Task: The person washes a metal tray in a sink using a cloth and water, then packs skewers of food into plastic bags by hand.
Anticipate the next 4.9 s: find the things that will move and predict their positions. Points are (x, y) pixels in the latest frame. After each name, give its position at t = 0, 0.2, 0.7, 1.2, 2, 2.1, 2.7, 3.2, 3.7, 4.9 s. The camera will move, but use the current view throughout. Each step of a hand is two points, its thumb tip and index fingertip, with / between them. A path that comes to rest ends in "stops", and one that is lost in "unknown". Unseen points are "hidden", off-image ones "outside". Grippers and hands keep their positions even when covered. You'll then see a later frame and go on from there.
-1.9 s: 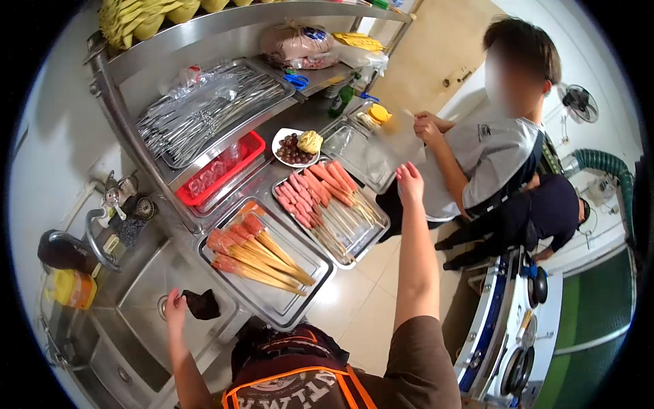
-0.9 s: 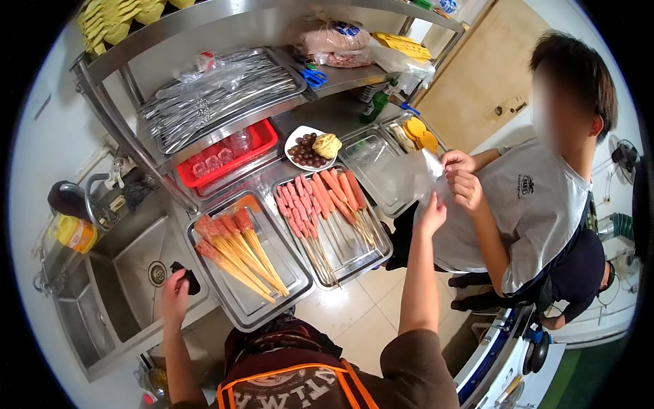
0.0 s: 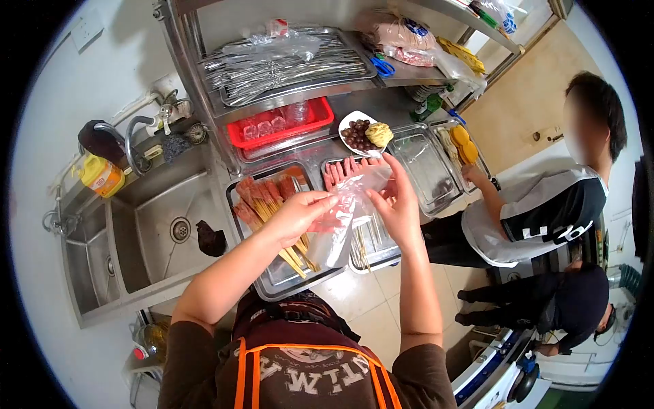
bunch of meat skewers: (268, 210) (268, 210) (268, 210) (268, 210) (268, 210) (268, 210) (265, 214) (267, 217) (269, 219) (286, 222)
clear plastic bag: (345, 210) (329, 201) (300, 208) (255, 213) (204, 198) (180, 236) (170, 250) (174, 250) (179, 247) (187, 214)
left hand: (336, 203)/(342, 205) (325, 198)/(325, 197) (232, 195)/(233, 198) (228, 210)/(225, 199) (151, 223)/(145, 206) (136, 243)/(131, 229) (141, 247)/(142, 238) (148, 249)/(149, 242) (153, 243)/(155, 237) (172, 182)/(173, 176)
right hand: (369, 196)/(384, 161) (368, 194)/(384, 177) (366, 191)/(351, 190) (265, 227)/(267, 215) (251, 213)/(263, 171) (291, 243)/(309, 215) (274, 249)/(286, 234) (268, 247)/(285, 238) (280, 256)/(287, 234) (296, 264)/(297, 250)

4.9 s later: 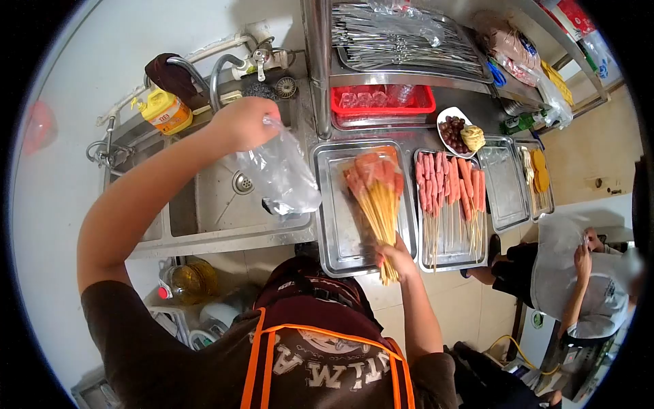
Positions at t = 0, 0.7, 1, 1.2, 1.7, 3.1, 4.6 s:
bunch of meat skewers: (380, 204) (430, 235) (436, 241) (446, 224) (453, 249) (377, 260) (308, 323)
clear plastic bag: (278, 172) (389, 174) (409, 185) (414, 177) (418, 157) (370, 251) (351, 252)
left hand: (277, 134)/(278, 127) (382, 145)/(369, 144) (390, 195)/(406, 162) (376, 232)/(395, 185) (457, 200)/(485, 167) (299, 302)/(308, 291) (304, 283)/(311, 279)
right hand: (377, 250)/(380, 235) (390, 289)/(400, 257) (387, 281)/(381, 266) (380, 265)/(378, 253) (388, 245)/(408, 226) (367, 298)/(374, 288) (331, 300)/(341, 295)

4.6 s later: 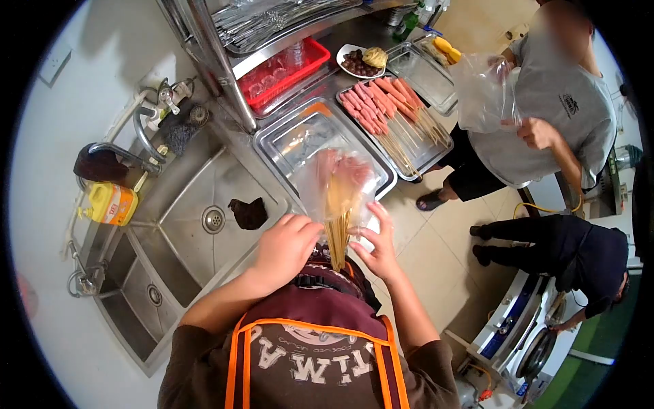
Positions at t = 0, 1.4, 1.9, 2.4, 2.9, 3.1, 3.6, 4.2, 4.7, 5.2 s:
bunch of meat skewers: (339, 199) (349, 194) (347, 189) (350, 191) (345, 201) (345, 202) (348, 196) (346, 200) (348, 195) (346, 190)
clear plastic bag: (337, 186) (347, 180) (346, 177) (348, 175) (343, 184) (342, 184) (345, 179) (344, 180) (345, 178) (343, 174)
left hand: (318, 237)/(320, 228) (349, 227)/(351, 217) (351, 209)/(357, 203) (351, 218)/(356, 210) (311, 210)/(304, 210) (308, 208)/(303, 208) (348, 207)/(347, 217) (329, 191)/(349, 196) (349, 217)/(350, 208) (349, 206)/(354, 200)
right hand: (351, 243)/(357, 232) (367, 212)/(355, 213) (358, 226)/(359, 221) (360, 225)/(362, 220) (375, 227)/(378, 229) (377, 228)/(379, 232) (353, 222)/(347, 214) (357, 212)/(348, 213) (356, 219)/(354, 217) (355, 206)/(359, 204)

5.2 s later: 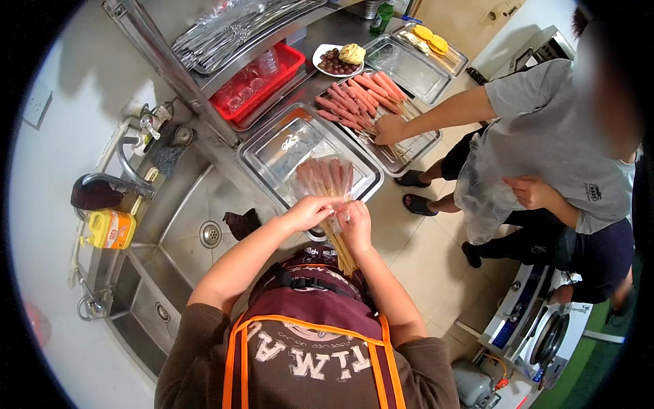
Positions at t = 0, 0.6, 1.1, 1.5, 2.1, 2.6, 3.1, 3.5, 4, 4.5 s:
bunch of meat skewers: (329, 196) (329, 200) (332, 197) (452, 283) (441, 408) outside hidden hidden hidden hidden
clear plastic bag: (324, 180) (324, 182) (326, 182) (461, 273) outside outside hidden hidden hidden hidden
metal tray with orange stain: (308, 161) (308, 161) (308, 161) (308, 161) (308, 166) (324, 157) (317, 172) (270, 221) (189, 266) (202, 242)
left hand: (333, 212)/(339, 205) (331, 215)/(333, 210) (283, 224)/(286, 217) (288, 218)/(290, 222) (296, 215)/(300, 216) (320, 212)/(321, 213) (306, 231)/(308, 225) (251, 293)/(250, 288) (191, 309)/(182, 299) (179, 277)/(178, 273)
right hand: (340, 211)/(343, 209) (350, 238)/(350, 236) (332, 250)/(338, 235) (404, 313)/(414, 307) (433, 393)/(432, 393) outside (456, 357)/(453, 355) (373, 229)/(366, 220) (216, 271)/(215, 263) (303, 239)/(300, 237)

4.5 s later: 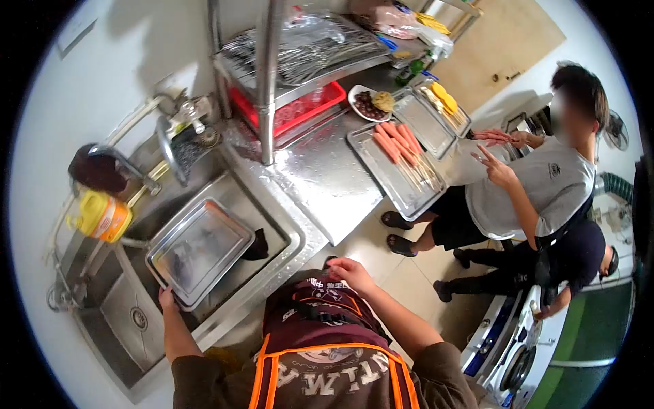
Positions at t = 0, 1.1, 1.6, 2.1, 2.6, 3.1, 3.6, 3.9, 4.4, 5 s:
metal tray with orange stain: (200, 253) (244, 209) stops
bunch of long sausage skewers: (402, 149) (405, 147) (404, 147) (401, 147) (400, 146) (395, 146) (397, 145) (392, 149) (388, 148) (385, 150)
left hand: (170, 286)/(167, 281) (310, 225)/(314, 227) (340, 208)/(342, 209) (347, 208)/(349, 210) (349, 209)/(352, 210) (354, 211)/(356, 210) (366, 204)/(368, 205) (364, 208)/(366, 208) (361, 210)/(363, 210) (392, 166)/(384, 166)
right hand: (333, 266)/(328, 264) (428, 172)/(431, 168) (431, 164)/(431, 164) (426, 168)/(427, 167) (425, 168)/(427, 167) (415, 161)/(416, 158) (408, 165)/(422, 147) (417, 159)/(417, 156) (412, 162)/(412, 153) (404, 166)/(407, 163)

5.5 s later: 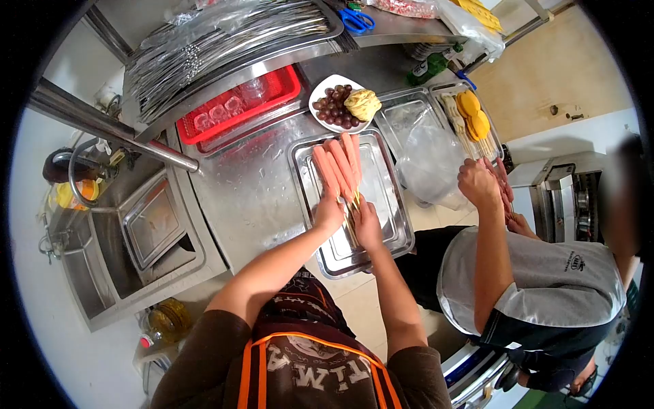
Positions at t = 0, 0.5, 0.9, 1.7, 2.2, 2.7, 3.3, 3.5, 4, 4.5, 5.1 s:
bunch of long sausage skewers: (341, 174) (345, 175) (345, 173) (352, 186) (347, 256) (341, 281) (377, 310) (418, 269) (407, 245) (389, 186) (379, 186)
clear plastic bag: (431, 164) (431, 164) (431, 164) (431, 164) (431, 164) (512, 209) (461, 213) (435, 217) (441, 248) (418, 207) (396, 214)
left hand: (339, 201)/(334, 186) (339, 199)/(329, 185) (342, 198)/(331, 191) (329, 200)/(329, 200) (477, 179)/(514, 163) (402, 181)/(412, 170) (414, 186)/(416, 157) (409, 179)/(400, 178) (388, 206)/(390, 204) (348, 223)/(358, 219) (348, 241)/(356, 224)
right hand: (355, 211)/(360, 194) (351, 207)/(363, 195) (342, 215)/(355, 207) (343, 224)/(343, 219) (340, 303)/(347, 295) (352, 328)/(356, 316) (363, 353)/(372, 343) (382, 326)/(391, 315) (393, 282)/(389, 279) (373, 204)/(374, 211) (382, 224)/(393, 218)

